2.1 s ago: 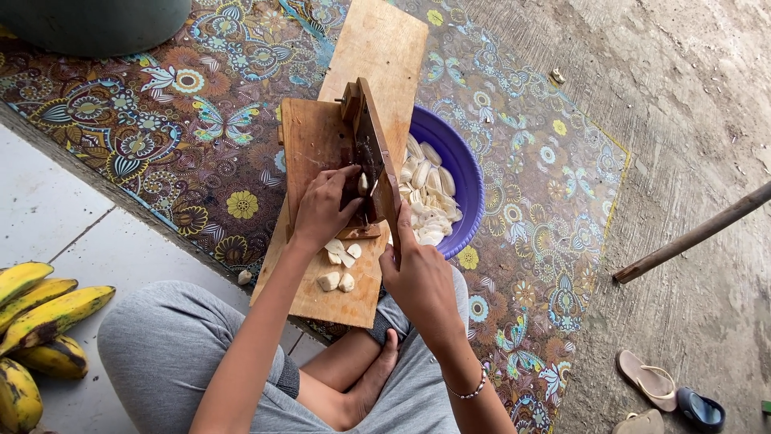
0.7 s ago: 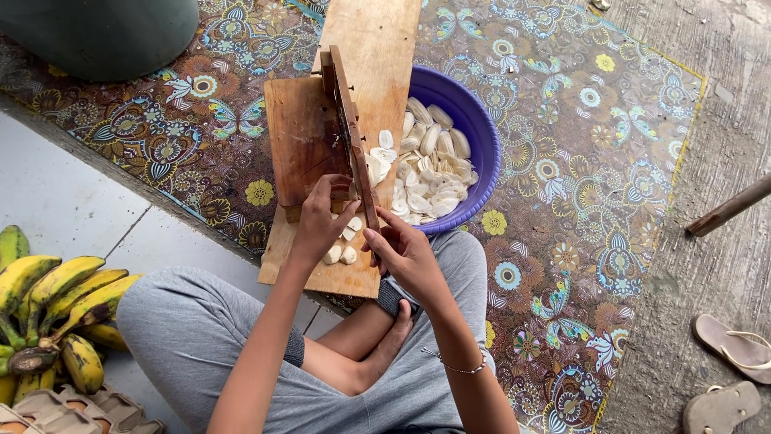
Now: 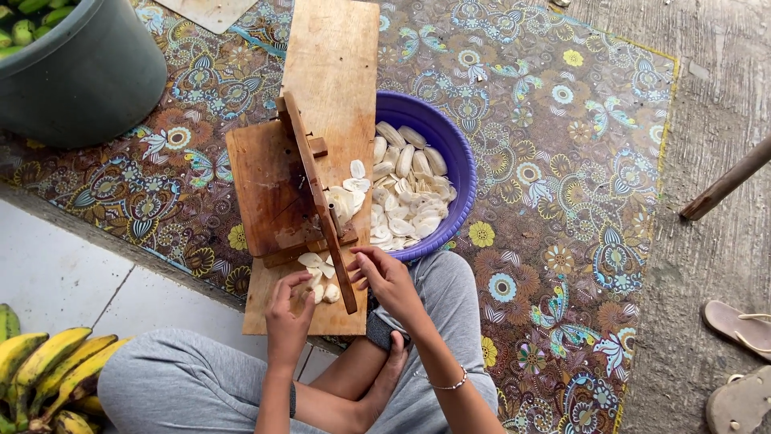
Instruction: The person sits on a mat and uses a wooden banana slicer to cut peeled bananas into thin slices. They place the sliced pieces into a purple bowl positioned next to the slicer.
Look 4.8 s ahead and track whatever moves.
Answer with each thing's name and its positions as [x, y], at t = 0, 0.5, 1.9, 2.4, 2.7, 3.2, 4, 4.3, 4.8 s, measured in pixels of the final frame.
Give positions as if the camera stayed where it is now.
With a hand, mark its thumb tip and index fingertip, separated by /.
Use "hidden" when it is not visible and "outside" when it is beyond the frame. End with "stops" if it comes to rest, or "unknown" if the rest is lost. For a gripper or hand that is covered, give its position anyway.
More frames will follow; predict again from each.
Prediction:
clump of banana slices: [351, 194] [361, 184] [366, 186] hidden hidden hidden hidden hidden hidden
left hand: [312, 295]/[310, 278] [329, 291]/[330, 281] [324, 299]/[329, 291] [321, 298]/[325, 290] [312, 292]/[312, 277] [336, 283]/[353, 273] [325, 297]/[342, 286] stops
right hand: [359, 257]/[349, 252] [335, 214]/[329, 183] [350, 216]/[341, 205] [354, 182]/[351, 163] [366, 195]/[364, 178] [350, 181]/[352, 166] [379, 177]/[374, 167] [372, 189]/[368, 172] [329, 221]/[320, 216]

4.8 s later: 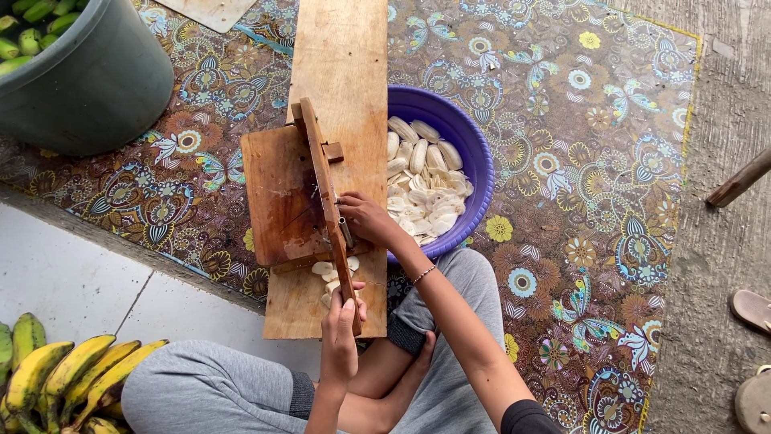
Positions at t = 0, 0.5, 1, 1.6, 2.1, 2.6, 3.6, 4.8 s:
clump of banana slices: [343, 210] [398, 186] hidden hidden hidden hidden hidden hidden
thin banana slice: [361, 208] [361, 208] [358, 212] [359, 213] [362, 215] [379, 202] hidden hidden
right hand: [346, 221]/[337, 217] [400, 202]/[392, 189] [361, 227]/[353, 210] [358, 225]/[366, 212] [360, 231]/[362, 212] [379, 213]/[380, 205] [414, 225]/[413, 211] [398, 183]/[410, 193]

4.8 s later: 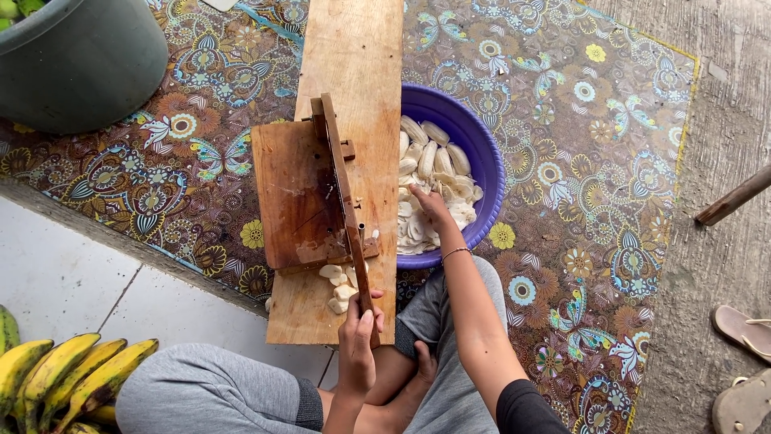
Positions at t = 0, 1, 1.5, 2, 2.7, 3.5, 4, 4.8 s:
wooden banana slicer: [330, 187] [331, 186] [334, 199] [337, 210] [317, 225] stops
whole peeled banana: hidden hidden [411, 193] [428, 230] [405, 222] [305, 258] [301, 247] [298, 218]
left hand: [365, 313]/[384, 299] [366, 312]/[383, 298] [366, 318]/[383, 303] [381, 315]/[397, 301] [288, 284]/[331, 252] [247, 286]/[278, 247] [188, 339]/[290, 262] [297, 215]/[290, 205]
right hand: [408, 185]/[417, 196] [386, 211]/[393, 193] [416, 198]/[422, 192] [441, 234]/[441, 221] [432, 231]/[425, 206] [328, 268]/[313, 267] [311, 273]/[324, 239] [386, 296]/[386, 249]

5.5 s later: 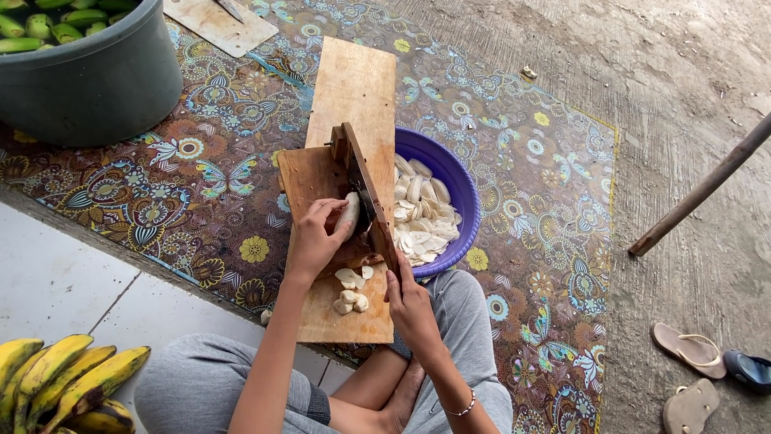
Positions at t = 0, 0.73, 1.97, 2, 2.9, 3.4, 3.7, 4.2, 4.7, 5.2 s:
left hand: [348, 222]/[346, 201] [357, 230]/[349, 203] [355, 239]/[349, 200] [354, 239]/[349, 200] [356, 236]/[349, 199] [355, 236]/[350, 198] [353, 235]/[350, 197] [355, 243]/[350, 197] stops
right hand: [390, 274]/[393, 246] [397, 250]/[407, 222] [399, 251]/[406, 223] [399, 253]/[405, 225] [395, 241]/[399, 210] [397, 256]/[402, 227] [394, 265]/[399, 237] [388, 274]/[392, 243] [392, 244]/[398, 215] [395, 264]/[401, 234]

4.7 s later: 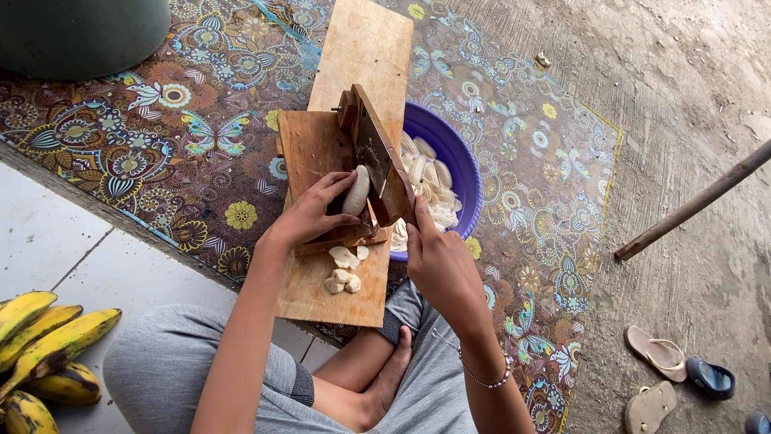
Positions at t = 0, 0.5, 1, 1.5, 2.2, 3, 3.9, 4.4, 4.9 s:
right hand: [406, 231]/[413, 200] [402, 251]/[410, 219] [390, 262]/[400, 228] [405, 227]/[411, 193] [398, 255]/[409, 221] [408, 228]/[413, 194] [390, 259]/[400, 226] [360, 281]/[401, 227] [397, 262]/[411, 221]

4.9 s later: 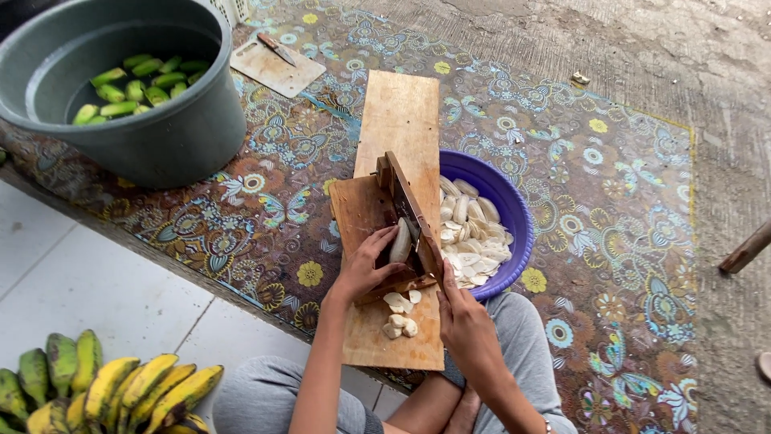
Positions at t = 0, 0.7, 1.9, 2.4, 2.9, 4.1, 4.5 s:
right hand: [439, 301]/[448, 261] [446, 286]/[450, 248] [445, 281]/[448, 243] [443, 294]/[446, 255] [438, 303]/[442, 267] [441, 297]/[446, 259] [436, 306]/[439, 272]

